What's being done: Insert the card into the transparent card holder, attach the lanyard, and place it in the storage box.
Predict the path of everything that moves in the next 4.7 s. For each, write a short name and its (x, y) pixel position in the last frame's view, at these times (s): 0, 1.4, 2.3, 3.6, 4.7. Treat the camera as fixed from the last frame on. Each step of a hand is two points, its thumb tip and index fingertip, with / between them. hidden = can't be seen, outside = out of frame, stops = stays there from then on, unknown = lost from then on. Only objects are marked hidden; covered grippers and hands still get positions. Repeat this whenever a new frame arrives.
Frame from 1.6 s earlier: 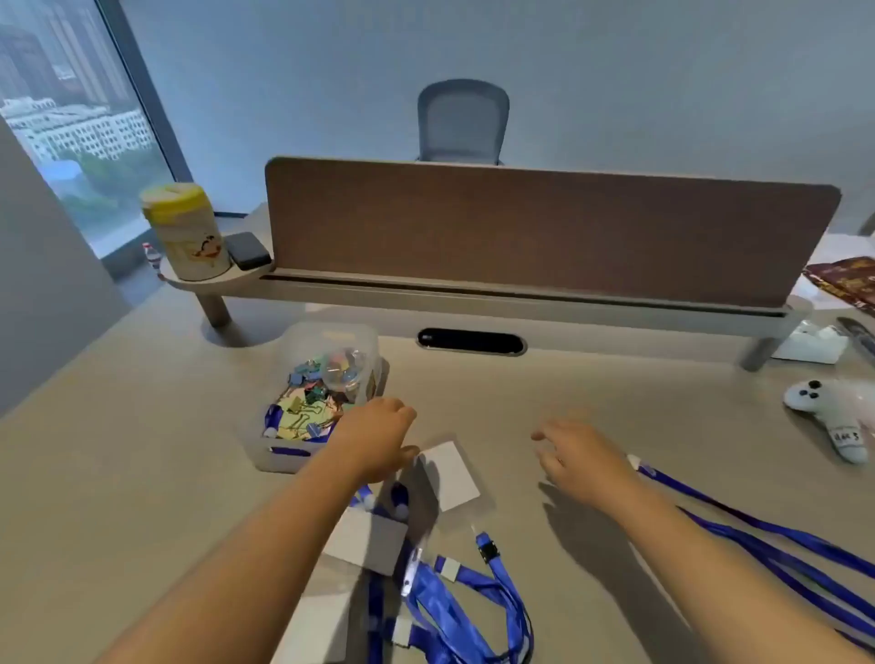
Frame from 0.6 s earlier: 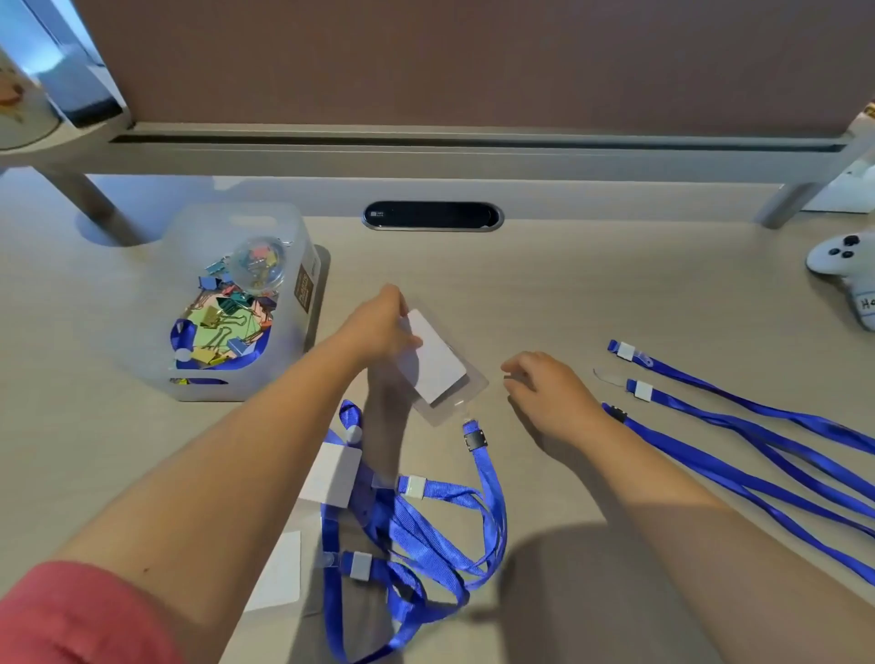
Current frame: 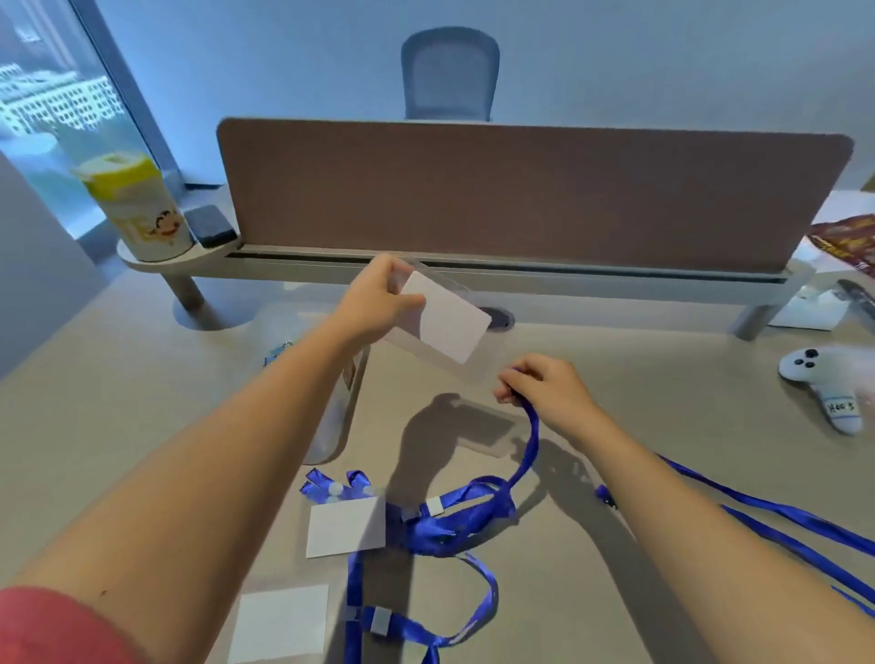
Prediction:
transparent card holder with white card: (446, 319) (434, 267) (435, 326) (388, 119) (451, 383)
blue lanyard with black buckle: (506, 486) (499, 423) (470, 402) (525, 301) (530, 457)
left hand: (424, 290)/(419, 275) (431, 254)/(457, 210) (431, 230)/(429, 232) (361, 122)/(362, 114) (438, 382)/(434, 371)
right hand: (504, 373)/(498, 383) (448, 259)/(455, 291) (431, 242)/(438, 258) (429, 100)/(432, 138) (504, 412)/(519, 391)

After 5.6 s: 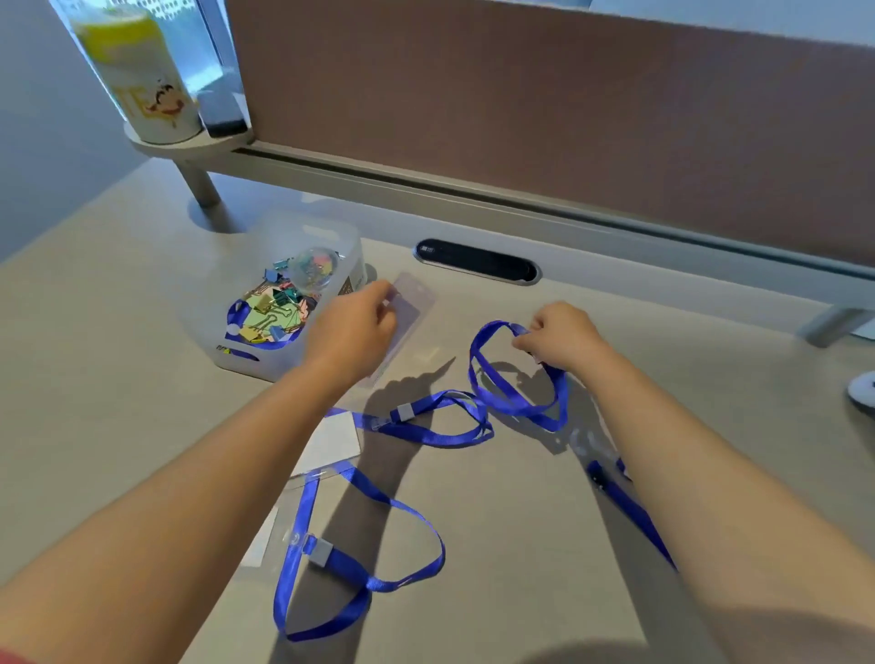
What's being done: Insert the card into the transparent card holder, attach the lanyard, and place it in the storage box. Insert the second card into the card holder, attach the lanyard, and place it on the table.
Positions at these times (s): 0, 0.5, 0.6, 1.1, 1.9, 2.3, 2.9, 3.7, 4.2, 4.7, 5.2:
transparent card holder with white card: (401, 315) (199, 258) (159, 254) (171, 240) (544, 362) (560, 364) (568, 307) (537, 291) (492, 294) (413, 389) (408, 388)
blue lanyard with black buckle: (517, 379) (307, 245) (262, 244) (262, 317) stops
blue lanyard with white clasp: (825, 564) (825, 564) (825, 564) (825, 564) (825, 564) (859, 557) (763, 479) (686, 438) (548, 503) (396, 645) outside
left hand: (386, 296)/(393, 284) (164, 211)/(176, 212) (119, 204)/(134, 205) (144, 221)/(164, 228) (525, 349)/(539, 344) (540, 349)/(547, 347) (551, 289)/(561, 283) (540, 246)/(543, 225) (476, 294)/(489, 270) (409, 370)/(424, 325) (369, 410)/(391, 388)
right hand: (513, 339)/(538, 350) (310, 203)/(325, 214) (266, 202)/(277, 215) (271, 301)/(290, 283) (648, 438)/(646, 442) (645, 417)/(644, 431) (644, 341)/(658, 351) (577, 239)/(571, 265) (502, 293)/(483, 303) (425, 378)/(448, 354) (403, 395)/(403, 410)

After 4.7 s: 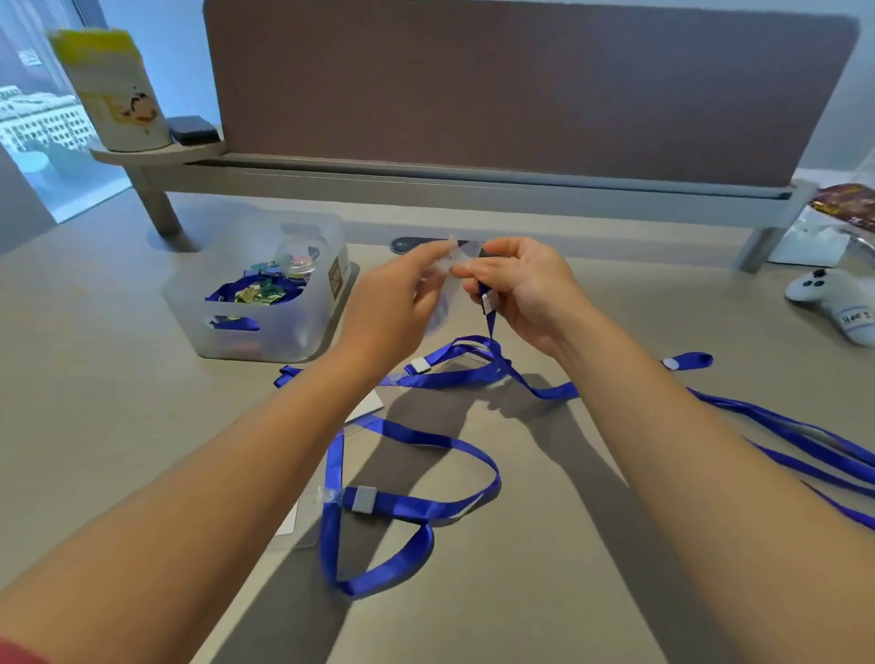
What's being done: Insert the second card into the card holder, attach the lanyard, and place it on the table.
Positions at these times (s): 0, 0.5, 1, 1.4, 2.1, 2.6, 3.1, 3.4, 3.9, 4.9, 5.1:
transparent card holder with white card: (443, 285) (415, 321) (419, 259) (433, 297) (452, 279) (414, 215) (487, 146) (509, 183) (627, 153) (434, 295) (423, 324)
blue lanyard with white clasp: (533, 387) (472, 487) (484, 413) (520, 382) (535, 360) (563, 400) (616, 226) (648, 323) (854, 122) (635, 303) (655, 353)
left hand: (439, 259)/(447, 216) (395, 331)/(418, 295) (419, 288)/(424, 241) (435, 244)/(432, 251) (431, 227)/(427, 263) (415, 221)/(424, 234) (482, 139)/(489, 155) (498, 187)/(501, 199) (608, 173)/(610, 184) (430, 298)/(413, 307) (410, 329)/(399, 316)
right hand: (456, 263)/(472, 244) (439, 281)/(443, 290) (430, 243)/(436, 236) (431, 245)/(444, 240) (440, 230)/(449, 223) (481, 254)/(478, 248) (489, 266)/(486, 223) (627, 196)/(602, 200) (796, 126)/(774, 116) (548, 303)/(548, 317) (519, 317)/(516, 325)

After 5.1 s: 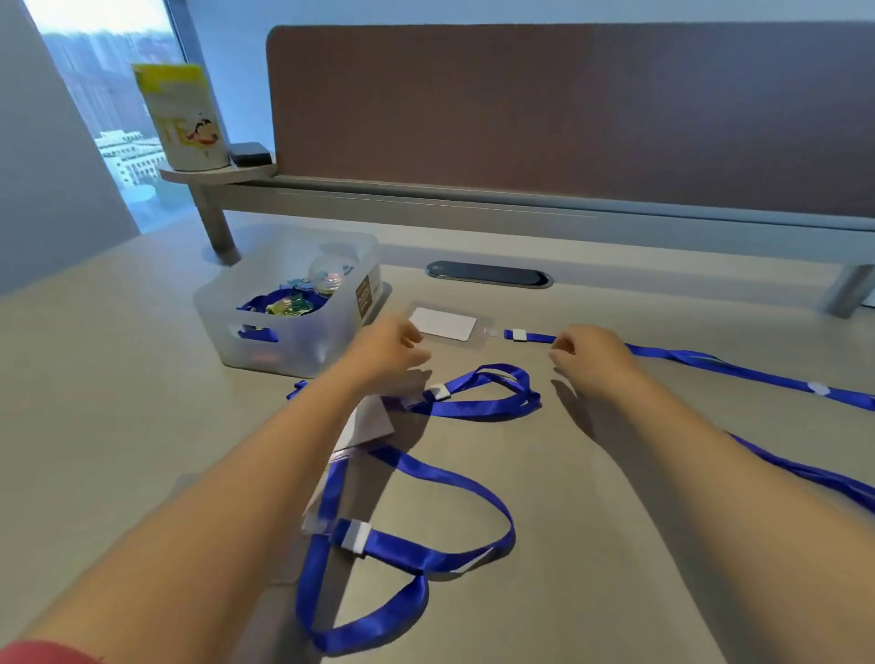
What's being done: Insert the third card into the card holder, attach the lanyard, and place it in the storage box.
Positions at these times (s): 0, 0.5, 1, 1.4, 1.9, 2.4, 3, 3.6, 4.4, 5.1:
transparent card holder with white card: (364, 424) (361, 431) (350, 382) (358, 366) (398, 356) (399, 346) (412, 332) (389, 386) (409, 374) (442, 267)
blue lanyard with white clasp: (476, 396) (453, 399) (439, 414) (492, 439) (504, 443) (501, 442) (502, 447) (478, 441) (468, 436) (510, 412)
left hand: (431, 351)/(422, 337) (373, 460)/(360, 384) (347, 406)/(380, 315) (375, 402)/(376, 304) (392, 311)/(396, 292) (402, 297)/(402, 268) (444, 327)/(419, 282) (411, 303)/(404, 303) (392, 266)/(417, 285) (419, 303)/(411, 289)
right hand: (553, 347)/(551, 356) (478, 380)/(479, 381) (418, 388)/(408, 373) (430, 332)/(420, 331) (431, 315)/(431, 300) (433, 297)/(427, 300) (434, 298)/(426, 312) (421, 299)/(411, 306) (422, 272)/(407, 294) (489, 268)/(490, 286)

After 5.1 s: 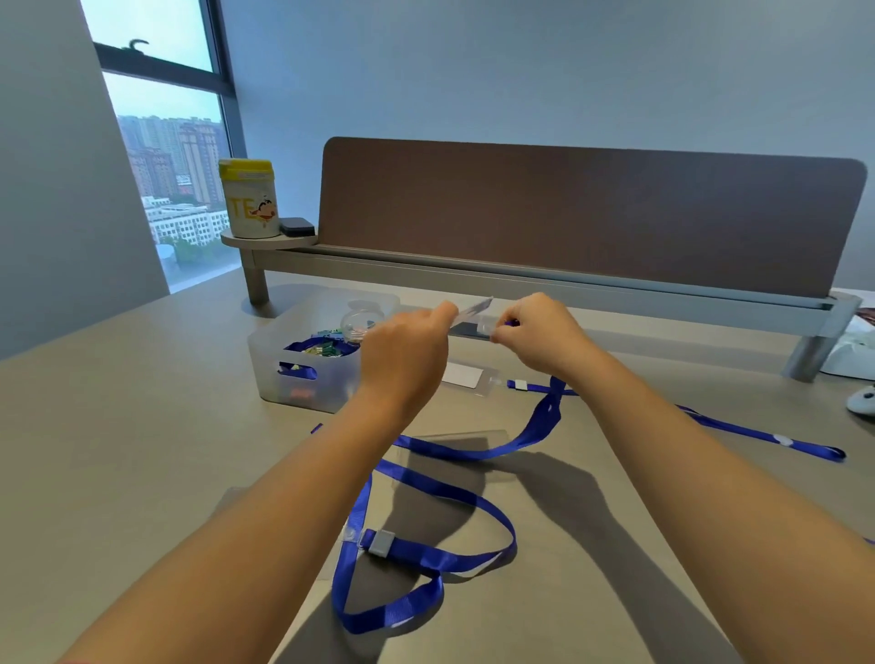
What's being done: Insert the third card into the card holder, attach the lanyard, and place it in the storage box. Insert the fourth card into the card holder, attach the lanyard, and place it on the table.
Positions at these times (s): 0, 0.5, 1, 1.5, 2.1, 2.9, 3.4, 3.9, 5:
transparent card holder with white card: (465, 316) (419, 365) (389, 369) (319, 350) (221, 324) (331, 314) (543, 384) (574, 398) (547, 400)
blue lanyard with white clasp: (513, 441) (470, 453) (475, 442) (478, 399) (342, 327) (332, 347) stops
blue lanyard with white clasp: (751, 503) (751, 503) (751, 503) (751, 503) (751, 503) (751, 503) (751, 503) outside (750, 509)
left hand: (441, 347)/(436, 335) (407, 367)/(404, 351) (379, 368)/(376, 360) (305, 330)/(304, 331) (206, 301)/(209, 303) (314, 301)/(321, 291) (532, 379)/(544, 361) (555, 386)/(564, 371) (554, 358)/(553, 335)
right hand: (496, 322)/(497, 337) (459, 448)/(472, 419) (483, 434)/(487, 432) (453, 341)/(446, 349) (325, 282)/(326, 296) (416, 331)/(412, 337) (671, 452)/(672, 451) (676, 462)/(685, 468) (588, 360)/(573, 381)

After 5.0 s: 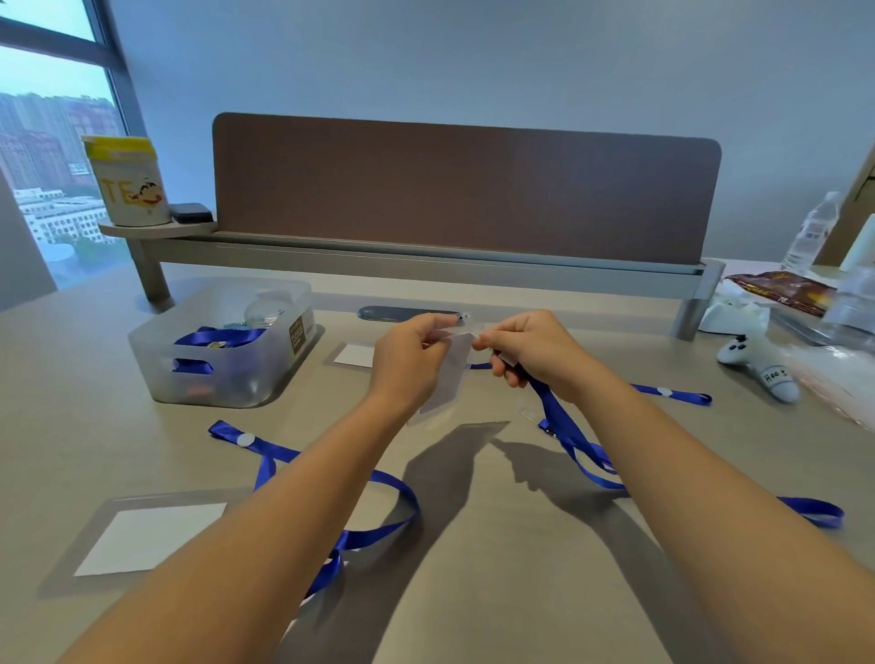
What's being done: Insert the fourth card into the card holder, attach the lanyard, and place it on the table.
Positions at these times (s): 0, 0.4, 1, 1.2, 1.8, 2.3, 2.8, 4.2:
transparent card holder with white card: (446, 372) (451, 358) (466, 337) (460, 337) (436, 360) (457, 322) (443, 333) (505, 289)
blue lanyard with white clasp: (581, 445) (575, 444) (555, 457) (551, 451) (543, 435) (549, 431) (538, 431) (690, 400)
left hand: (448, 331)/(449, 310) (450, 332)/(446, 302) (430, 369)/(457, 338) (440, 349)/(462, 317) (448, 323)/(445, 322) (453, 309)/(440, 315) (421, 336)/(456, 401) (538, 294)/(524, 296)
right hand: (480, 330)/(469, 352) (479, 326)/(468, 348) (468, 315)/(463, 353) (467, 330)/(456, 349) (447, 331)/(434, 343) (453, 319)/(439, 334) (475, 303)/(452, 318) (687, 286)/(676, 283)

